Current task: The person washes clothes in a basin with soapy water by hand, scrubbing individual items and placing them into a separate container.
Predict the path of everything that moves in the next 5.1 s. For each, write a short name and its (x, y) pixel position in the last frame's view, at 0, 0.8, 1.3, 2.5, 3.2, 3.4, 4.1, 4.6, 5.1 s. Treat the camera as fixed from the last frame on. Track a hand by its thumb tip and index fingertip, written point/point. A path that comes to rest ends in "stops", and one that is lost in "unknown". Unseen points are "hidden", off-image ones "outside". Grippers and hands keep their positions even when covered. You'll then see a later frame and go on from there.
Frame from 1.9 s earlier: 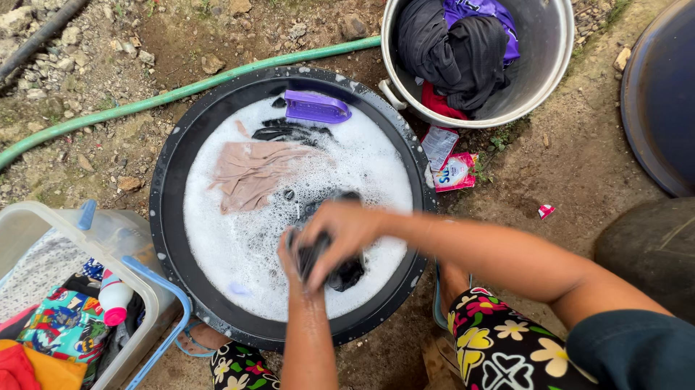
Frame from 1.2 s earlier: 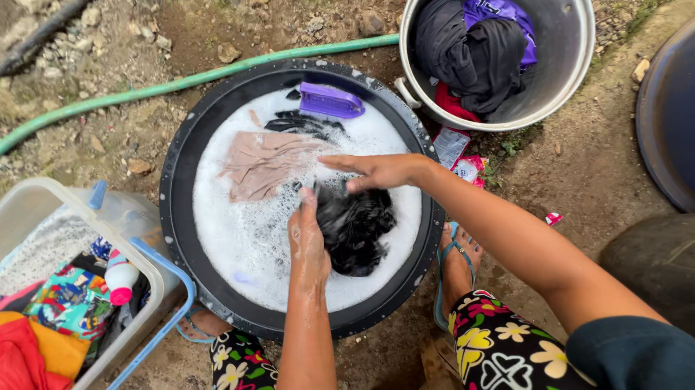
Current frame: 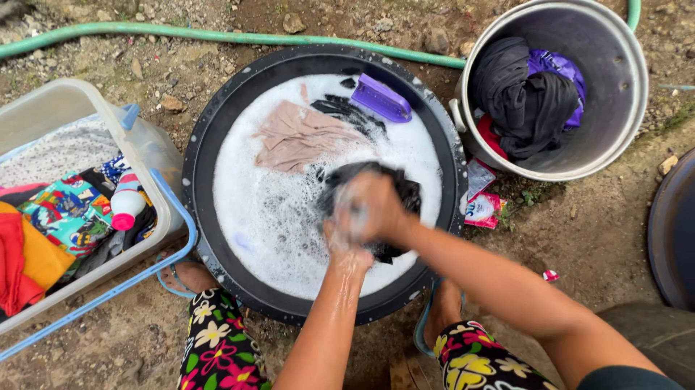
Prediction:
black garment: (375, 206) (379, 184) (360, 195) (363, 193) (361, 192) (370, 202) (346, 239) (344, 238) (340, 198)
left hand: (340, 202)/(370, 198) (400, 216)/(366, 168) (301, 204)/(305, 176) (291, 243)/(299, 242) (327, 246)/(316, 217) (328, 240)/(315, 202) (339, 249)/(357, 226) (299, 284)/(279, 258) (320, 262)/(326, 242)
right hand: (336, 217)/(343, 208) (373, 233)/(365, 194) (389, 253)/(386, 241) (417, 129)/(408, 128) (330, 200)/(332, 180) (342, 204)/(345, 189) (370, 224)/(358, 214) (406, 227)/(403, 220) (400, 229)/(408, 220)

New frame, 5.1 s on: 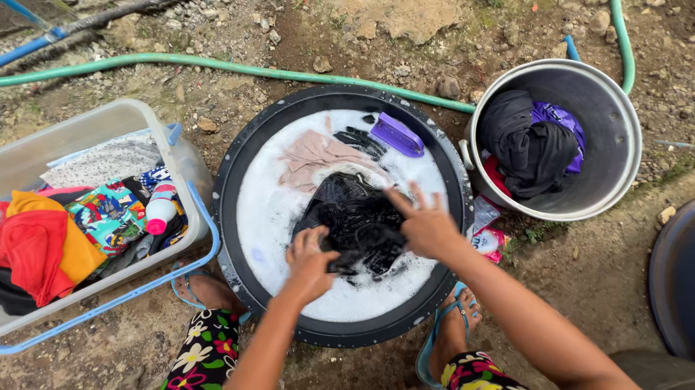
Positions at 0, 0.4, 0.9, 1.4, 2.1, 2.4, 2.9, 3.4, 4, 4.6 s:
black garment: (353, 222) (353, 219) (355, 213) (419, 181) (420, 216) (403, 205) (386, 204) (397, 211) (363, 259) (542, 161)
left hand: (331, 281)/(337, 262) (354, 268)/(361, 264) (398, 221)/(377, 188) (404, 188)/(380, 155) (448, 219)/(434, 192) (374, 177)/(387, 165) (377, 190)/(372, 170) (381, 206)/(395, 199) (389, 256)/(396, 240) (412, 226)/(397, 192)
right hand: (409, 252)/(417, 245) (393, 257)/(389, 250) (374, 217)/(372, 197) (443, 201)/(417, 166) (437, 182)/(412, 191) (431, 193)/(402, 197) (436, 193)/(378, 205) (435, 222)/(440, 202) (389, 294)/(379, 282) (599, 153)/(606, 139)

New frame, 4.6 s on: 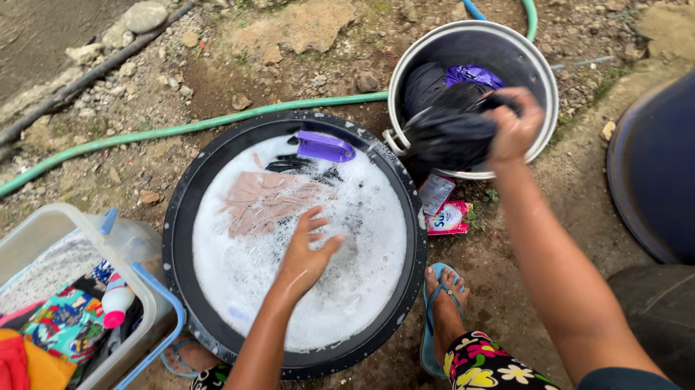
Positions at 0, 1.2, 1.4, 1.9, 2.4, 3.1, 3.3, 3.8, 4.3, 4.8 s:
black garment: (454, 132) (460, 167) stops
dusty pink garment: (271, 202) (271, 202) (266, 201) (261, 198) (188, 212) (290, 270) (308, 268) (276, 231) (256, 238) (289, 240)
left hand: (341, 236)/(322, 206) (239, 280)/(230, 264) (247, 278)/(241, 263) (237, 280)/(232, 262) (275, 270)/(231, 233) (298, 294)/(289, 293) (315, 293)/(309, 296) (232, 252)/(238, 245) (210, 248)/(204, 249) (298, 288)/(287, 274)
right hand: (492, 112)/(494, 97) (227, 153)/(203, 133) (270, 219)/(263, 200) (274, 220)/(283, 219) (103, 139)/(85, 157) (318, 257)/(317, 243) (335, 278)/(326, 260) (316, 127)/(319, 129) (240, 187)/(241, 165) (326, 253)/(313, 239)

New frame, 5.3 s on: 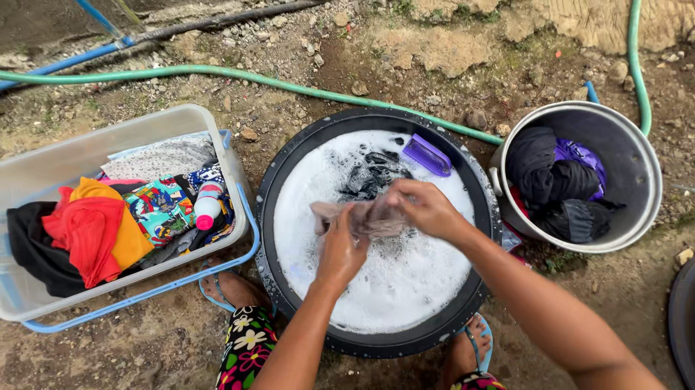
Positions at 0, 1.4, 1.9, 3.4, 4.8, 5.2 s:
dusty pink garment: (367, 219) (363, 256) (362, 239) (381, 206) (405, 231) (382, 233)
left hand: (366, 235)/(351, 205) (356, 226)/(376, 228) (315, 210)/(331, 213) (336, 193)/(349, 183) (398, 220)/(389, 207) (321, 204)/(339, 199)
right hand: (389, 199)/(394, 209) (351, 267)/(345, 256) (387, 246)/(385, 237) (419, 201)/(415, 175) (399, 224)/(401, 191) (432, 226)/(422, 228)

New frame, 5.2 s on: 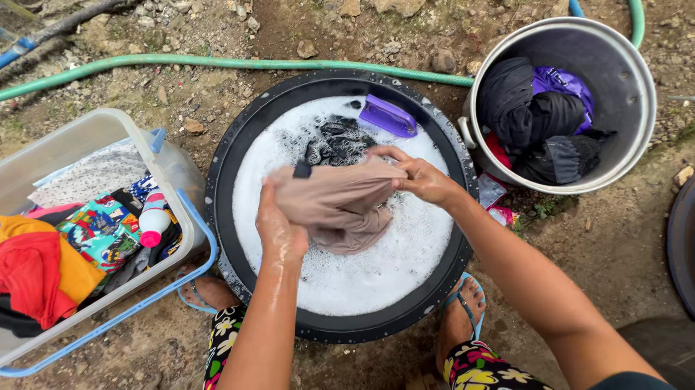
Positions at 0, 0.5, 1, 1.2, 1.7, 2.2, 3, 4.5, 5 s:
dusty pink garment: (342, 203) (365, 215) (332, 209) (334, 201) (351, 218) (358, 207) (348, 217) (348, 224) (352, 214)
left hand: (268, 181)/(289, 171) (322, 190)/(349, 194) (269, 176)/(284, 173) (243, 192)/(277, 184) (315, 190)/(344, 195) (357, 210)/(324, 166) (316, 198)/(334, 190) (310, 206)/(333, 203) (358, 198)/(333, 193)
right hand: (396, 186)/(387, 189) (313, 222)/(315, 224) (379, 214)/(374, 190) (394, 175)/(386, 182) (313, 219)/(313, 219) (362, 146)/(367, 163) (323, 220)/(320, 193) (313, 232)/(309, 230) (333, 192)/(341, 175)

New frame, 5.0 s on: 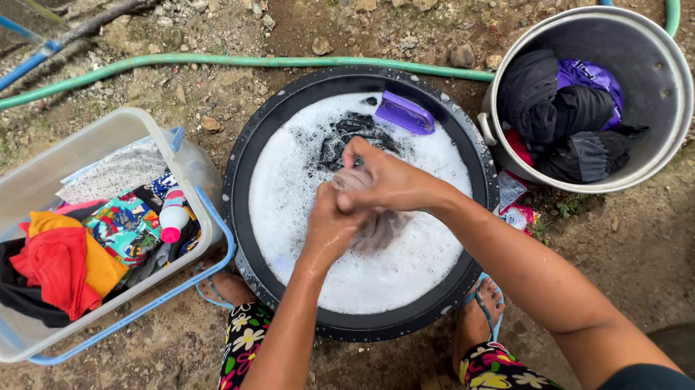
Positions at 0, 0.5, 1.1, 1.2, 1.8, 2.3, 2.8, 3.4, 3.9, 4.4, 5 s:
dusty pink garment: (367, 211) (346, 208) (360, 217) (363, 207) (354, 204) (367, 226) (368, 209) (368, 207) (363, 223) (355, 209) (357, 221)
left hand: (373, 195)/(348, 190) (285, 195)/(306, 185) (343, 187)/(370, 177) (334, 190)/(352, 190) (301, 184)/(310, 172) (338, 206)/(358, 206) (373, 219)/(368, 221) (320, 208)/(343, 197) (347, 198)/(364, 197) (341, 188)/(337, 186) (339, 197)/(363, 196)
right hand: (347, 189)/(356, 172) (392, 226)/(381, 210) (341, 201)/(345, 204) (384, 140)/(384, 150) (396, 211)/(392, 195) (334, 235)/(337, 226) (382, 144)/(394, 158) (341, 234)/(335, 213) (338, 188)/(352, 185) (366, 231)/(356, 204) (337, 213)/(342, 209)

